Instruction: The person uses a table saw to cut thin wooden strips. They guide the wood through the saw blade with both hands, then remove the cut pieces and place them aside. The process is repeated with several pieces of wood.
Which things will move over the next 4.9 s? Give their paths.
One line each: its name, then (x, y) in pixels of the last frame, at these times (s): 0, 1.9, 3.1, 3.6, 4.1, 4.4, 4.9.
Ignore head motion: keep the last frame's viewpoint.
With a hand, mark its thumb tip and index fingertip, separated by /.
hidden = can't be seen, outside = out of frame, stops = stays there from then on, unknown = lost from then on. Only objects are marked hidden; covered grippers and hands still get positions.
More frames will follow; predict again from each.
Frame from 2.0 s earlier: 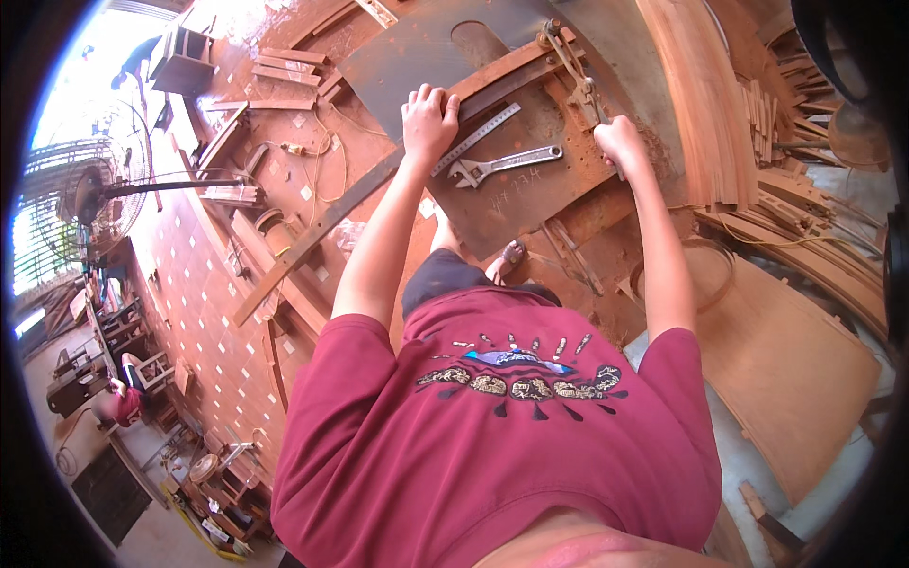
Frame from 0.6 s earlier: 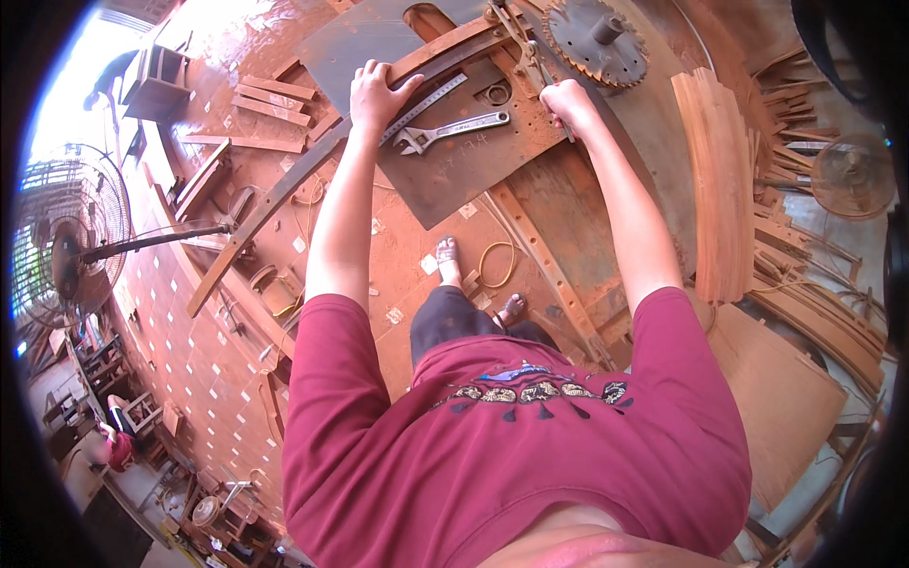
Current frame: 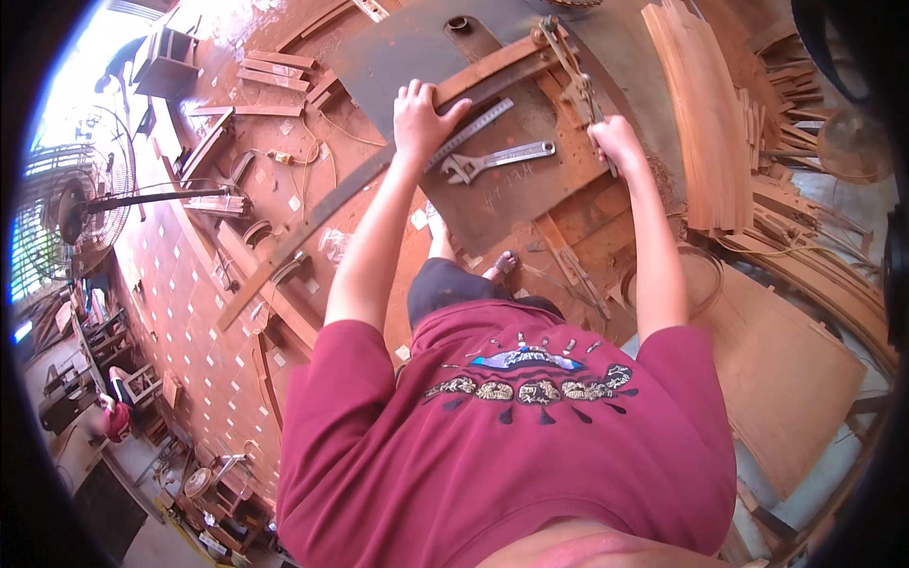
grey metal sliding saw table with long fence: (479, 119) (475, 112) (473, 113) (476, 95) (423, 33) outside outside
reddish wooden strip: (480, 70) (472, 68) (487, 67) (486, 60) outside outside outside
toggle clamp with red handle: (582, 95) (567, 91) (583, 97) (580, 94) (524, 17) outside outside
left hand: (469, 103)/(434, 97) (467, 92)/(434, 81) (468, 103)/(435, 97) (468, 101)/(432, 89) (411, 31)/(379, 29) outside outside
right hand: (594, 132)/(595, 140) (571, 121)/(574, 128) (597, 129)/(597, 137) (599, 125)/(598, 128) (538, 44)/(541, 54) outside/(492, 3) outside

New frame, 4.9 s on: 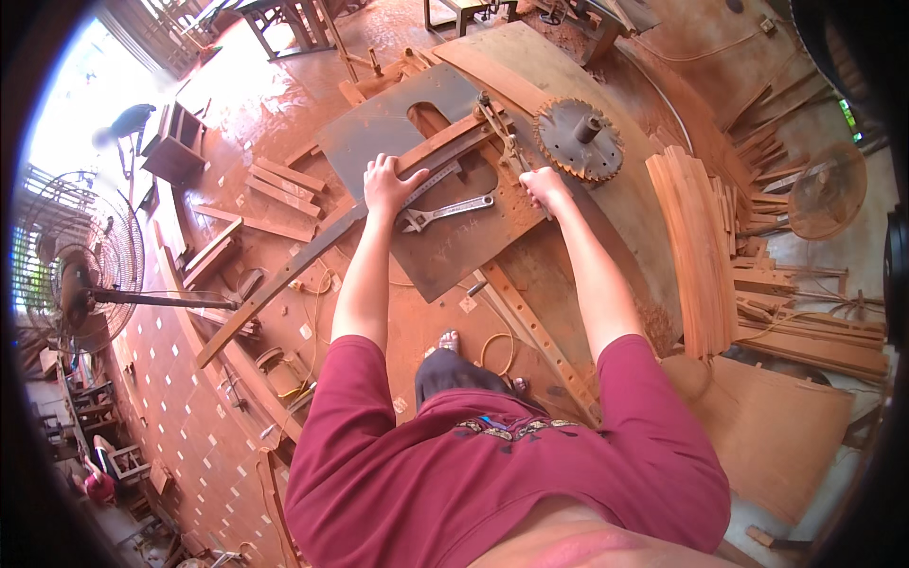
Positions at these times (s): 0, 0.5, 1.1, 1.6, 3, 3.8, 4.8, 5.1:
grey metal sliding saw table with long fence: (435, 176) (472, 236) (545, 336) (542, 335) (541, 322) (542, 327) (535, 317) (537, 313)
reddish wooden strip: (433, 143) (477, 199) (557, 309) (554, 307) (549, 283) (552, 298) (545, 285) (544, 277)
toggle clamp with red handle: (513, 153) (559, 214) (626, 316) (625, 314) (624, 298) (628, 307) (623, 294) (617, 289)
left hand: (428, 171)/(398, 164) (471, 232)/(438, 222) (548, 342)/(515, 330) (544, 339)/(510, 328) (538, 315)/(501, 298) (543, 333)/(508, 319) (535, 310)/(503, 300) (526, 296)/(500, 289)
right hand: (526, 181)/(531, 190) (570, 243)/(574, 253) (636, 344)/(637, 354) (632, 335)/(634, 345) (626, 322)/(626, 333) (631, 332)/(635, 344) (622, 319)/(623, 328) (617, 314)/(617, 324)

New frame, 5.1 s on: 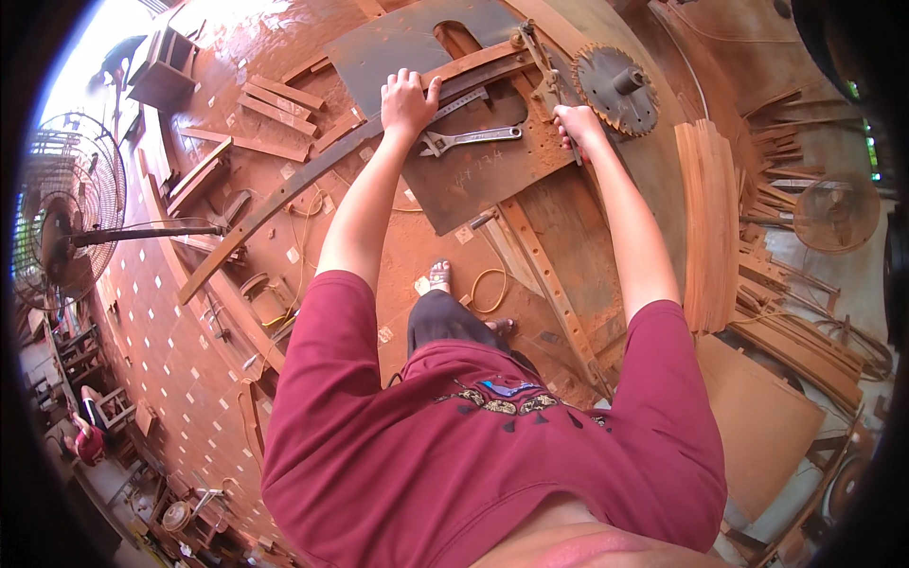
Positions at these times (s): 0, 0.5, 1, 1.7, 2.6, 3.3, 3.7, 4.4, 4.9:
grey metal sliding saw table with long fence: (457, 105) (455, 100) (444, 97) (475, 143) (477, 118) (469, 109) (447, 81) (421, 83) (374, 8)
reddish wooden strip: (460, 65) (458, 63) (456, 56) (487, 101) (483, 87) (479, 74) (465, 39) (439, 39) outside
toggle clamp with red handle: (550, 85) (551, 84) (563, 76) (595, 132) (557, 106) (559, 91) (577, 63) (574, 71) outside
left hand: (441, 82)/(417, 82) (440, 82)/(414, 79) (444, 81)/(407, 83) (477, 136)/(435, 130) (473, 103)/(443, 101) (462, 89)/(438, 91) (434, 63)/(406, 69) (412, 66)/(379, 69) (362, 5)/(340, 13)
right hand: (555, 114)/(558, 128) (559, 110)/(563, 127) (575, 108)/(579, 123) (601, 162)/(605, 177) (559, 126)/(561, 137) (567, 113)/(570, 127) (586, 97)/(594, 114) (582, 103)/(590, 121) (484, 3)/(496, 19)

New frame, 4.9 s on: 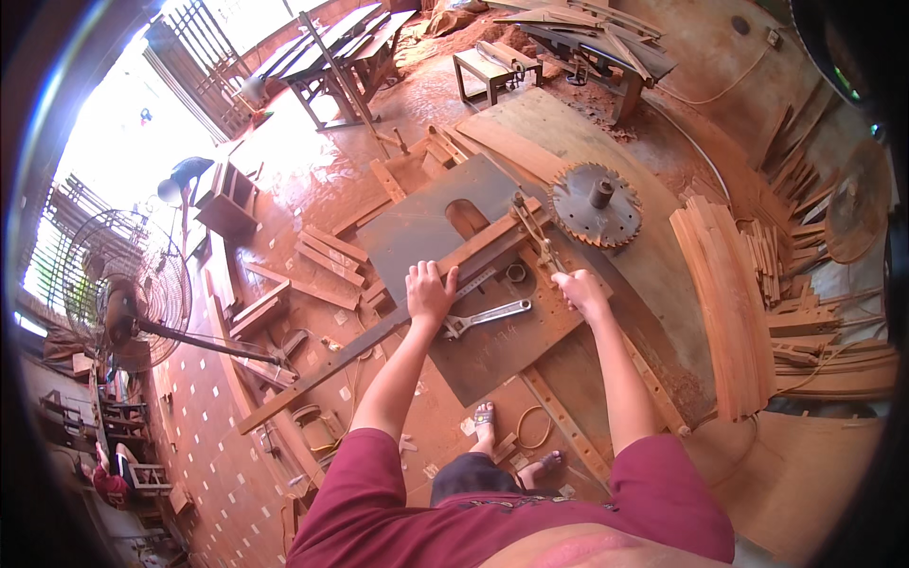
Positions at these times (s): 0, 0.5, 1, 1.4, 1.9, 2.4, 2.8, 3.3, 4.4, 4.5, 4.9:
grey metal sliding saw table with long fence: (469, 278) (464, 260) (485, 291) (540, 374) (570, 414) (555, 387) (510, 327) (483, 288) (536, 357) (545, 372) (575, 418)
reddish wooden strip: (474, 244) (465, 230) (489, 258) (550, 337) (584, 389) (564, 357) (514, 292) (486, 258) (544, 325) (555, 342) (590, 393)
toggle clamp with red handle: (548, 257) (530, 237) (561, 271) (625, 348) (650, 392) (630, 367) (584, 300) (555, 263) (612, 330) (621, 346) (652, 391)
left hand: (456, 270)/(437, 271) (445, 248)/(430, 252) (465, 278)/(450, 282) (530, 364)/(511, 367) (565, 411)/(547, 410) (545, 379)/(525, 379) (498, 310)/(478, 311) (476, 274)/(454, 277) (524, 344)/(505, 344) (534, 361)/(515, 361) (569, 413)/(551, 411)
right hand: (555, 277)/(564, 293) (539, 252)/(545, 267) (570, 286)/(574, 299) (632, 371)/(633, 383) (654, 408)/(655, 421) (630, 379)/(637, 396) (585, 316)/(594, 332) (558, 279)/(568, 295) (612, 349)/(618, 359) (622, 364)/(628, 374) (650, 408)/(655, 418)

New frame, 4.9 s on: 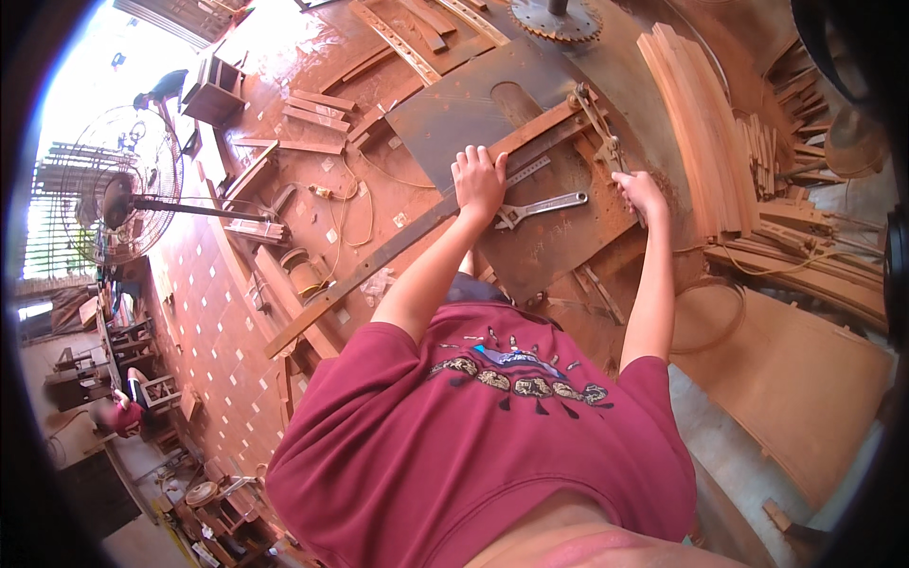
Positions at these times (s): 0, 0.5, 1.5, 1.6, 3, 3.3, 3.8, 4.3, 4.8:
grey metal sliding saw table with long fence: (514, 168) (518, 170) (450, 91) (448, 86) (474, 116) (502, 147) (516, 168) (515, 163) (501, 142)
reddish wooden strip: (527, 133) (529, 138) (455, 60) (454, 56) (478, 71) (512, 103) (526, 128) (529, 124) (514, 106)
toggle clamp with red handle: (611, 151) (612, 159) (535, 68) (534, 64) (565, 88) (599, 126) (614, 148) (613, 148) (598, 128)
left hand: (503, 156)/(483, 155) (506, 161)/(488, 162) (434, 76)/(424, 81) (432, 74)/(422, 79) (458, 93)/(447, 97) (489, 126)/(476, 130) (496, 148)/(493, 149) (497, 150)/(493, 144) (480, 127)/(479, 121)
right hand: (612, 173)/(620, 188) (616, 182)/(624, 195) (540, 84)/(553, 88) (538, 81)/(550, 85) (571, 110)/(577, 122) (604, 149)/(609, 163) (619, 172)/(625, 191) (619, 170)/(636, 176) (610, 151)/(627, 159)

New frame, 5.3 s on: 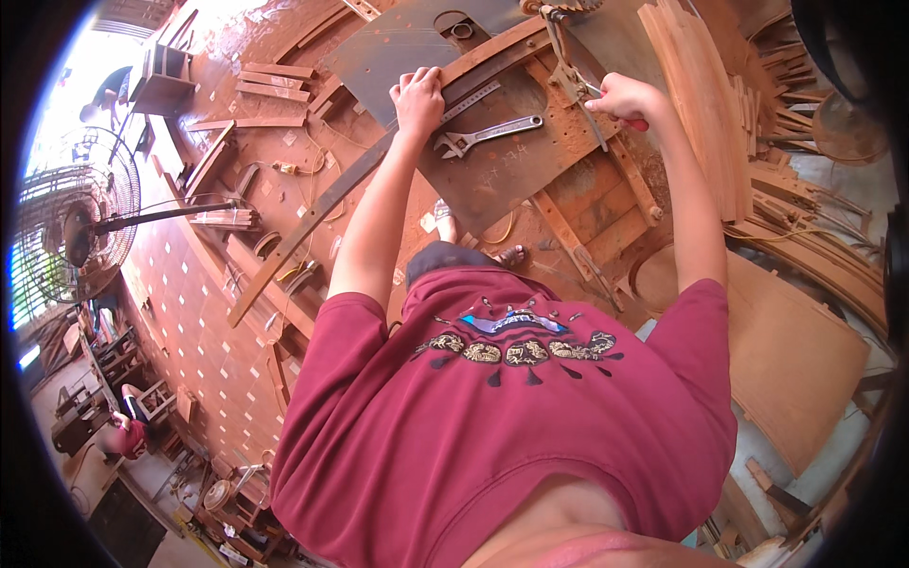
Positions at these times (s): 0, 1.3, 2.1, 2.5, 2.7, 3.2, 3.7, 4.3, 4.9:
grey metal sliding saw table with long fence: (466, 97) (460, 89) (397, 31) (392, 21) (402, 22) (428, 51) (459, 92) (466, 93) (464, 105)
reddish wooden strip: (477, 55) (465, 50) outside outside outside (433, 20) (469, 53) stops
toggle clamp with red handle: (572, 80) (558, 62) outside outside outside (518, 21) (565, 79) stops
left hand: (436, 80)/(439, 70) (429, 74)/(428, 69) (365, 15)/(367, 16) (362, 11)/(363, 13) (372, 10)/(372, 12) (397, 37)/(396, 38) (426, 74)/(423, 75) stops
right hand: (588, 104)/(610, 111) (561, 103)/(578, 116) (486, 25)/(512, 35) (482, 21)/(505, 36) (494, 19)/(512, 35) (526, 53)/(541, 67) (522, 259)/(526, 258) (489, 276)/(495, 277) (548, 190)/(562, 194)

